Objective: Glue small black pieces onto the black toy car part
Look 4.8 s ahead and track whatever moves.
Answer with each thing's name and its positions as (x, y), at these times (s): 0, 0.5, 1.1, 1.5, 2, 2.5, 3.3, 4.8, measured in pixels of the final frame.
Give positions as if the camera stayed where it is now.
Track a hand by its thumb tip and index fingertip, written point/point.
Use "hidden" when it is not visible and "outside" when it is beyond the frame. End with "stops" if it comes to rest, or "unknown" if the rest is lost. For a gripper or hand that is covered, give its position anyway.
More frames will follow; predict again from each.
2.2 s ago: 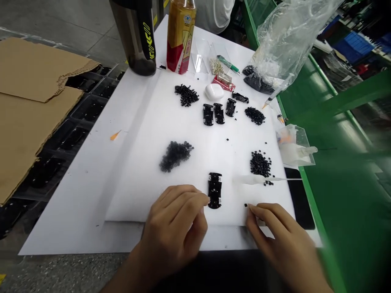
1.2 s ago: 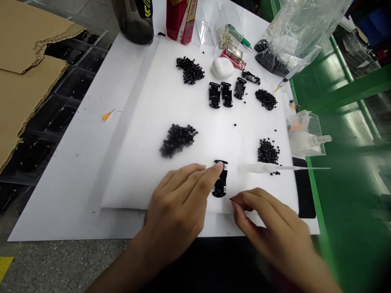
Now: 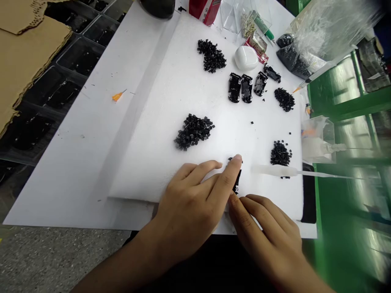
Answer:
black toy car chassis: (236, 177) (236, 176) (238, 174) (237, 173) (237, 175) (239, 176) (237, 187) (237, 180)
white glue bottle with long nozzle: (274, 171) (274, 171) (274, 171) (274, 171) (274, 171) (274, 171) (320, 195) hidden
left hand: (218, 184)/(239, 158) (216, 194)/(236, 185) (205, 200)/(235, 195) (211, 203)/(235, 196) (212, 203)/(235, 195) (215, 193)/(251, 183) (229, 191)/(254, 176) (237, 189)/(237, 185)
right hand: (243, 215)/(231, 196) (251, 199)/(255, 198) (234, 191)/(246, 194) (228, 194)/(243, 194) (236, 203)/(257, 212) (282, 189)/(290, 185) (341, 179)/(334, 198) unknown

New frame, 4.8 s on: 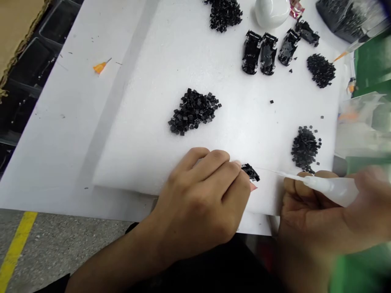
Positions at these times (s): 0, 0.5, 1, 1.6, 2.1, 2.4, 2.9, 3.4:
black toy car chassis: (246, 173) (247, 173) (246, 173) (246, 173) (235, 177) (240, 179) (241, 179) (233, 176)
white glue bottle with long nozzle: hidden (333, 188) (333, 188) (333, 188) (342, 190) (338, 190) (335, 190) (380, 129)
left hand: (245, 185)/(245, 180) (248, 183)/(249, 180) (249, 183)/(251, 179) (249, 181)/(251, 179) (235, 182)/(243, 188) (236, 184)/(247, 187) (236, 184)/(249, 187) (233, 183)/(247, 182)

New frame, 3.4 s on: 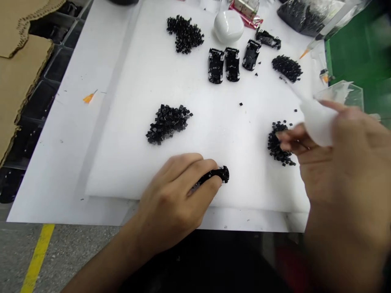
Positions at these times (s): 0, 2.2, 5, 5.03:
white glue bottle with long nozzle: (319, 120) (263, 116) stops
thin metal needle: hidden (269, 171) (345, 232) (348, 239)
left hand: (209, 182)/(221, 180) (210, 181)/(227, 166) (261, 221)/(286, 241) (260, 224)/(286, 246)
right hand: (316, 111)/(309, 98) (286, 170)/(319, 151) unknown

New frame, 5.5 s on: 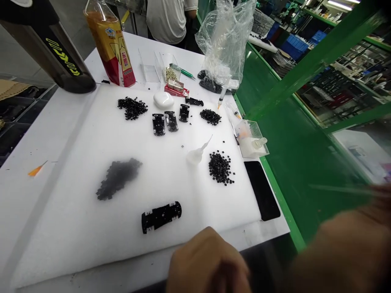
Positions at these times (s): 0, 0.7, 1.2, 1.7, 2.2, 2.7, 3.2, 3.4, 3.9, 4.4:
black toy car chassis: (161, 217) (161, 217) (166, 218) (169, 230) (186, 233) (190, 237) (188, 240) (189, 240) (191, 240) (192, 243)
thin metal needle: (257, 183) (271, 139) stops

